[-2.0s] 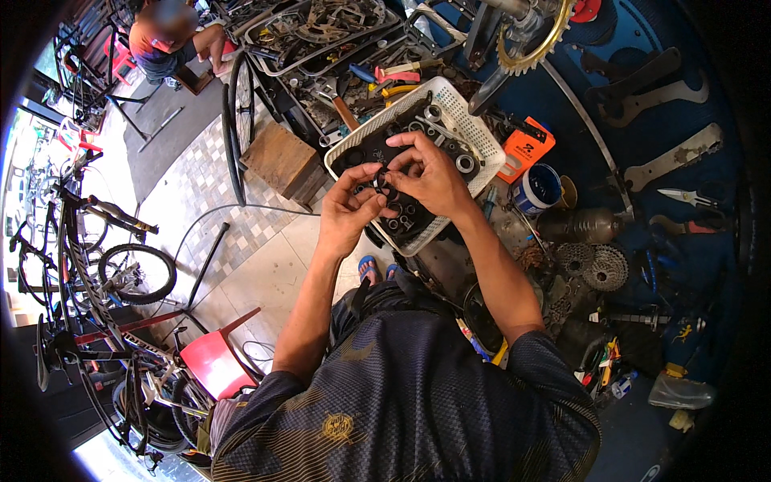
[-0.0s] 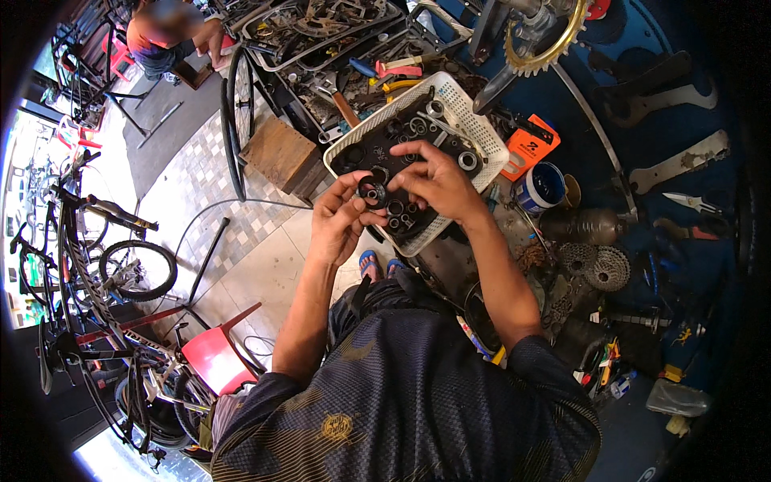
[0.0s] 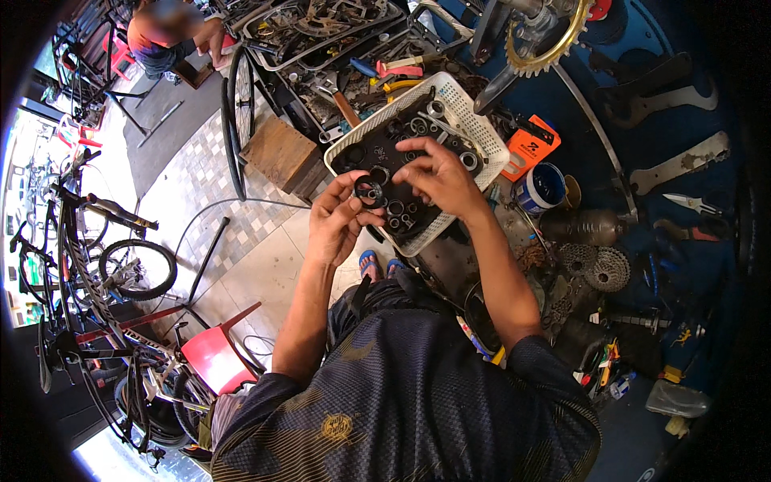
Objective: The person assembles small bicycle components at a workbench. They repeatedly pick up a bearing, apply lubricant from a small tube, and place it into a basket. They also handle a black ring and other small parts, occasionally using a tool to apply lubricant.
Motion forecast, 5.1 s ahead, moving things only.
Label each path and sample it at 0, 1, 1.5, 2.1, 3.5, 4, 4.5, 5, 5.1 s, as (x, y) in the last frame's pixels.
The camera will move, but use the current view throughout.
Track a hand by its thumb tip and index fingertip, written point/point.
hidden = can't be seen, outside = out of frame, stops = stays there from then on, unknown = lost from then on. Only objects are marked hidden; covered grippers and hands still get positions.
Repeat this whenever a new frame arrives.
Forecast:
black metal ring: (369, 190) (338, 197) (344, 197) (361, 188) (381, 197) (363, 211) (359, 207) (350, 205) (349, 205)
left hand: (359, 199)/(364, 174) (328, 208)/(328, 181) (334, 207)/(334, 180) (355, 203)/(350, 171) (383, 218)/(373, 182) (356, 225)/(348, 197) (352, 221)/(345, 194) (343, 218)/(336, 191) (340, 218)/(334, 192)
right hand: (405, 172)/(403, 148) (395, 162)/(381, 141) (401, 164)/(392, 140) (396, 161)/(393, 133) (390, 193)/(390, 156) (389, 168)/(396, 158) (401, 175)/(407, 170) (377, 159)/(368, 145) (377, 158)/(366, 144)

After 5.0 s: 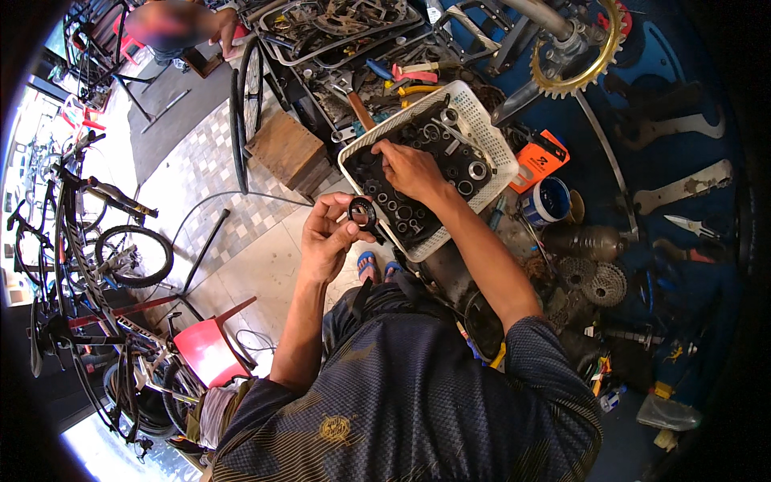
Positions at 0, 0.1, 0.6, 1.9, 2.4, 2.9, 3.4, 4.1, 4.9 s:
black metal ring: (361, 212) (360, 212) (361, 210) (358, 211) (360, 211) (364, 199) (381, 187) (385, 188) (384, 193)
left hand: (353, 225)/(348, 197) (351, 224)/(345, 197) (352, 221)/(348, 194) (350, 222)/(345, 196) (351, 221)/(346, 195) (361, 214)/(352, 182) (384, 209)/(370, 172) (386, 212)/(374, 175) (386, 217)/(375, 181)
right hand: (388, 166)/(380, 151) (388, 166)/(378, 151) (393, 174)/(375, 157) (395, 173)/(372, 156) (392, 176)/(372, 155) (396, 170)/(390, 143) (390, 185)/(397, 149) (393, 183)/(393, 148) (388, 192)/(394, 182)

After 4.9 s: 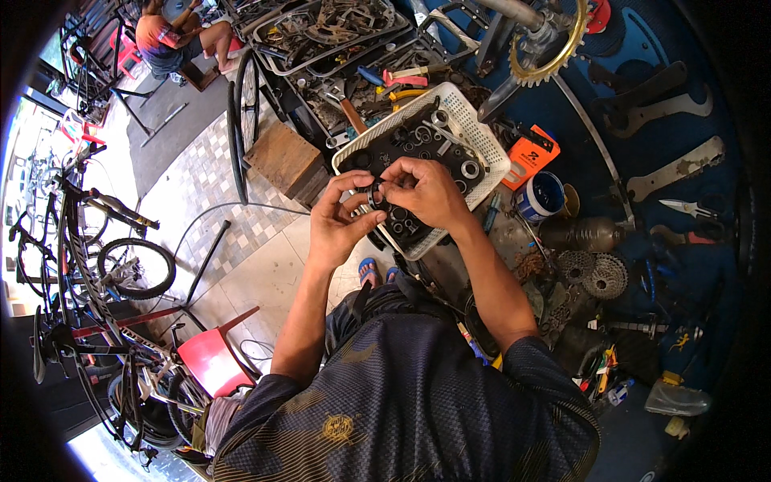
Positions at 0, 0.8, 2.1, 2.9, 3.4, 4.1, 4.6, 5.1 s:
black metal ring: (377, 194) (365, 221) (372, 199) (374, 203) (379, 203) (377, 206) (382, 213) (391, 205)
left hand: (381, 216)/(368, 182) (355, 229)/(351, 206) (374, 219)/(357, 189) (380, 227)/(362, 194) (384, 226)/(366, 193) (382, 230)/(366, 196) (379, 236)/(370, 197) (388, 222)/(385, 186)
right hand: (381, 192)/(388, 183) (399, 171)/(392, 152) (388, 193)/(389, 159) (383, 196)/(383, 158) (382, 197)/(383, 164) (379, 202)/(382, 166) (387, 216)/(383, 187) (399, 209)/(392, 185)

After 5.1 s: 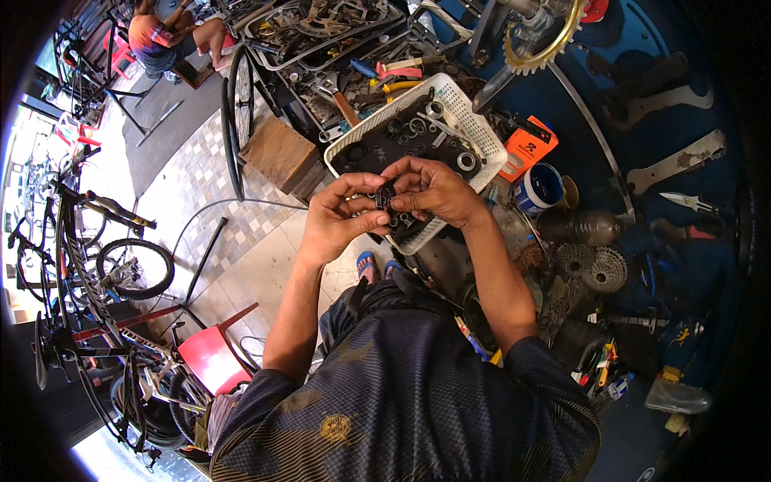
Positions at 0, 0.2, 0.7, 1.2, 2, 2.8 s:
black metal ring: (384, 199) (387, 197) (385, 196) (370, 194) (345, 207) (360, 195)
left hand: (382, 217)/(378, 180) (385, 215)/(383, 178) (386, 215)/(381, 176) (364, 209)/(359, 175) (326, 210)/(334, 189) (347, 203)/(356, 175)
right hand: (393, 203)/(386, 178) (396, 200)/(387, 176) (393, 194)/(386, 173) (396, 178)/(395, 168) (389, 163)/(382, 138) (388, 164)/(381, 138)

